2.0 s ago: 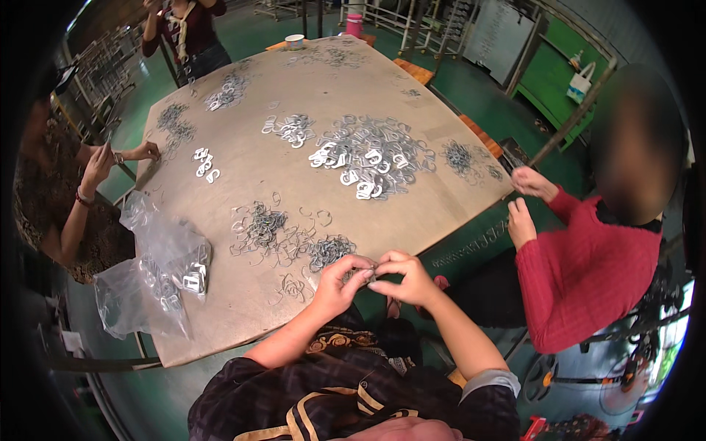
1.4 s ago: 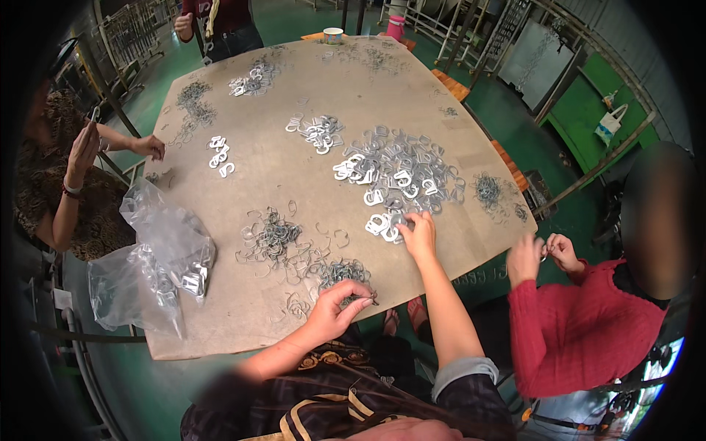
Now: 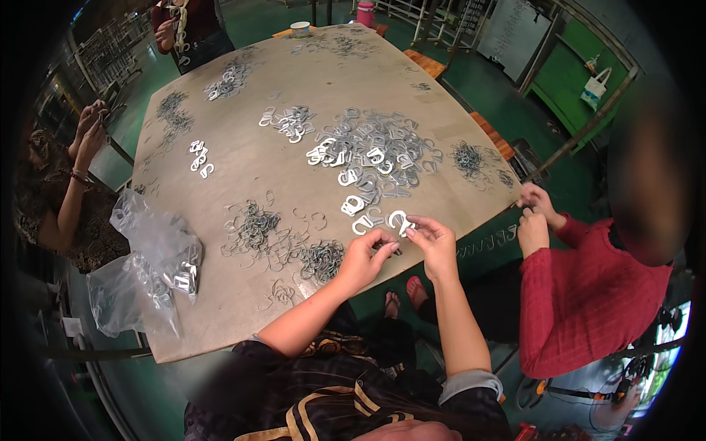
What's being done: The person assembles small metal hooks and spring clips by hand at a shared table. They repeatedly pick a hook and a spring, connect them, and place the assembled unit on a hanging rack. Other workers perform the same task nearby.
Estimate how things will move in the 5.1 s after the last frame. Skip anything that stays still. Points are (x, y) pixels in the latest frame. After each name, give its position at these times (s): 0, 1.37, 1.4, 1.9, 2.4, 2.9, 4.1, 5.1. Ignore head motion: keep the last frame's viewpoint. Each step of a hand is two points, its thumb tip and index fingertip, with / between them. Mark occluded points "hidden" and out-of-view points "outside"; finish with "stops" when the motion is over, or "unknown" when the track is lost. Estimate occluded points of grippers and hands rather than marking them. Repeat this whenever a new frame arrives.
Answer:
chain of linked metal hooks and clips: (394, 250) (404, 223) (403, 226) (392, 224) (387, 243) (408, 249) (398, 314) (388, 326)
flat silver hook: hidden hidden hidden (406, 224) (400, 213) (422, 232) hidden hidden
left hand: (395, 247)/(393, 246) (395, 222)/(393, 215) (396, 223)/(393, 216) (389, 214)/(382, 211) (391, 239)/(385, 232) (406, 252)/(406, 242) (389, 318)/(391, 313) (384, 333)/(387, 328)
right hand: (406, 232)/(407, 219) (414, 227)/(428, 201) (413, 227)/(427, 201) (404, 228)/(410, 213) (405, 215)/(411, 212) (429, 235)/(437, 230) (401, 317)/(411, 300) (366, 227)/(368, 215)

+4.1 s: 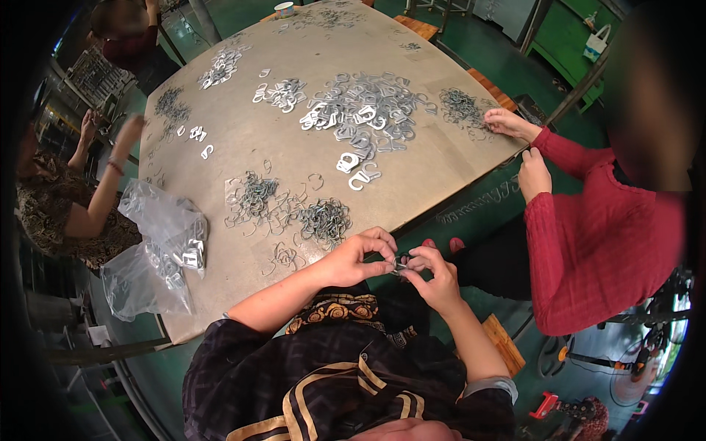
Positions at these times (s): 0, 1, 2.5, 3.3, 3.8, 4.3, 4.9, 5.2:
chain of linked metal hooks and clips: (399, 267) (391, 281) (391, 260) (381, 261) (387, 262) (387, 266) (375, 258) (374, 264)
flat silver hook: (372, 171) (372, 171) (372, 171) (372, 171) (372, 171) (373, 167) (376, 237) (371, 249)
left hand: (389, 271)/(391, 265) (388, 289)/(389, 282) (297, 202)/(295, 203) (370, 267)/(368, 260) (380, 266)/(377, 263) (382, 275)/(378, 273) (375, 260)/(371, 256) (377, 264)/(372, 260)
right hand: (404, 271)/(412, 251) (366, 185)/(366, 173) (397, 256)/(400, 252) (389, 264)/(396, 243) (401, 249)/(405, 229) (375, 178)/(379, 171) (392, 236)/(391, 235) (385, 251)/(386, 248)

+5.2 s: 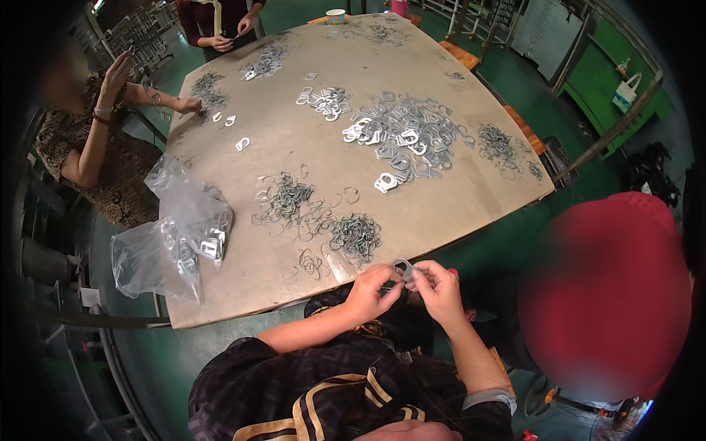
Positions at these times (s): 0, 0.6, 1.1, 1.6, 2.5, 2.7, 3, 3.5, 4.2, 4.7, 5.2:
chain of linked metal hooks and clips: (397, 286) (407, 280) (403, 281) (408, 287) (406, 288) (410, 292) (411, 293) (412, 296) (412, 293) (415, 295) (406, 284)
flat silver hook: (385, 182) (385, 182) (385, 182) (385, 182) (384, 177) (381, 179) (379, 179) (390, 200) (410, 216) (415, 212) (405, 268)
flat silver hook: hidden hidden hidden hidden hidden hidden hidden (397, 205) (413, 219) stops
wire spring clip: hidden (330, 190) (385, 240) hidden hidden hidden hidden hidden hidden hidden hidden
left hand: (400, 286)/(397, 282) (336, 206)/(334, 207) (385, 249)/(385, 245) (405, 285)/(406, 279) (404, 294)/(405, 291) (407, 297)/(409, 294) unknown
right hand: (411, 274)/(411, 272) (417, 284)/(420, 280) (414, 287)/(417, 283) (412, 288)/(416, 283) (384, 181)/(389, 191) (389, 180)/(395, 184) (379, 181)/(393, 183) (399, 201)/(404, 196) (424, 213)/(427, 211) (428, 210)/(430, 210) (420, 261)/(420, 257)

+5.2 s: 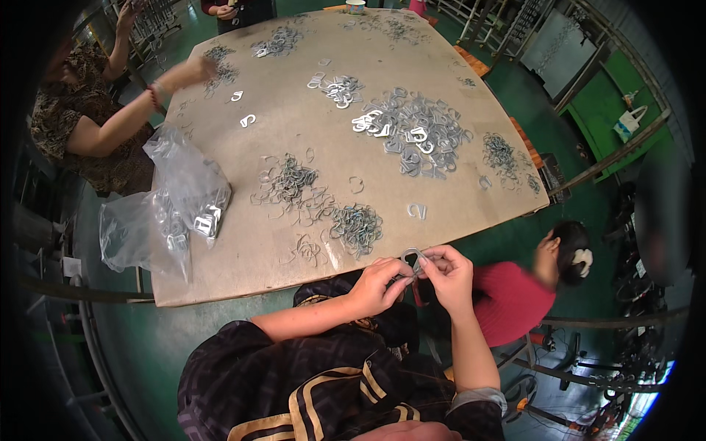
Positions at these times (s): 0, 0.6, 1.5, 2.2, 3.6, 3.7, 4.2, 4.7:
left hand: (408, 282)/(408, 277) (324, 222)/(326, 215) (395, 277)/(399, 269) (401, 286)/(402, 281) (372, 260)/(376, 254) (336, 221)/(339, 215) (336, 203)/(338, 201) (404, 276)/(406, 271)
right hand: (422, 258)/(423, 254) (416, 278)/(417, 266) (401, 282)/(410, 255) (419, 228)/(424, 223) (414, 271)/(415, 262) (416, 271)/(416, 262) (412, 272)/(416, 257) (407, 276)/(416, 251)

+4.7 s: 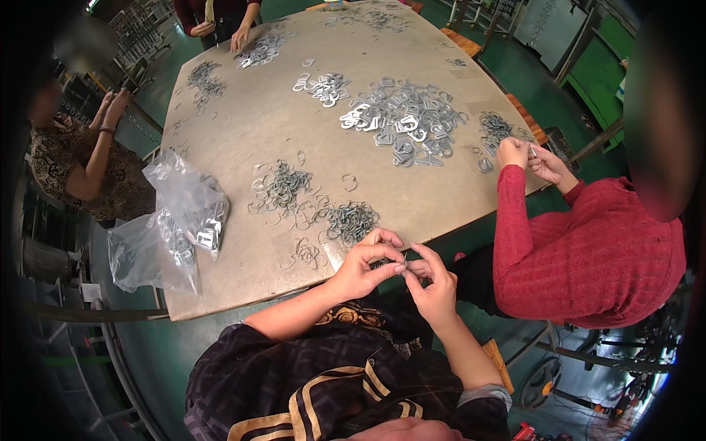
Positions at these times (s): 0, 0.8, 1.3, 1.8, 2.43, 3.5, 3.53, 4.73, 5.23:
chain of linked metal hooks and clips: (405, 267) (407, 266) (410, 280) (411, 277) (413, 282) (409, 289) (409, 287) (399, 270) (399, 267)
flat silver hook: hidden hidden hidden hidden (421, 189) (414, 224) (412, 229) hidden hidden
handful of flat silver hooks: hidden hidden hidden (401, 138) (400, 180) (406, 185) stops
left hand: (401, 271)/(403, 266) (403, 267)/(406, 261) (406, 280)/(409, 277) (405, 288)/(409, 283) (408, 292)/(411, 287) (406, 293)/(407, 289) (405, 292)/(406, 287) (295, 222)/(295, 218) (296, 226)/(296, 227)
right hand: (406, 271)/(412, 245) (409, 270)/(417, 243) (420, 218)/(429, 194) (387, 139)/(400, 117) (415, 193)/(420, 175) (420, 226)/(421, 221) (417, 229)/(418, 225) (421, 263)/(422, 265) (413, 266)/(417, 265)

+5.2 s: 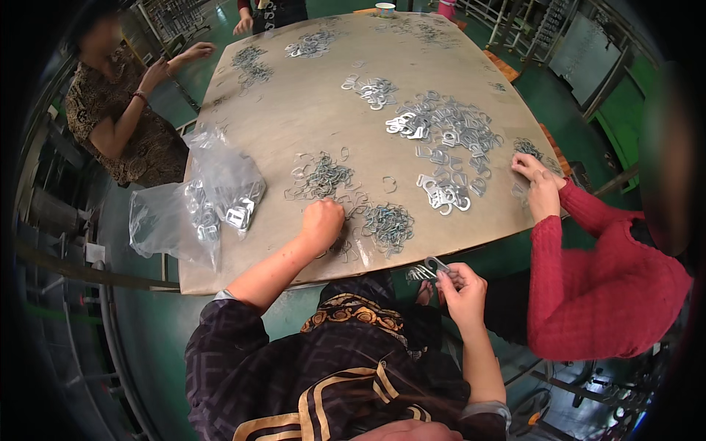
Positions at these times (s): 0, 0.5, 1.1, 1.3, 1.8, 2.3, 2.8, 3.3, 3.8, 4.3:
flat silver hook: hidden hidden hidden (466, 196) (462, 202) (462, 207) (455, 225) (435, 263) hidden hidden
wire spring clip: hidden hidden hidden hidden hidden hidden hidden hidden (347, 170) (301, 152)
left hand: (329, 218)/(328, 219) (420, 282)/(421, 275) (427, 279)/(427, 276) (428, 282)/(428, 280) (426, 285)/(426, 282) (425, 289)/(426, 284) (426, 281)/(427, 276) (427, 284)/(428, 277) (350, 186)/(355, 174) (296, 154)/(300, 149)
right hand: (441, 272)/(444, 271) (427, 279)/(430, 276) (465, 211)/(470, 207) (460, 194)/(467, 193) (463, 201)/(468, 201) (472, 203)/(473, 199) (457, 219)/(456, 219) (445, 264)/(446, 261) (454, 270)/(454, 268) (457, 273)/(459, 270)

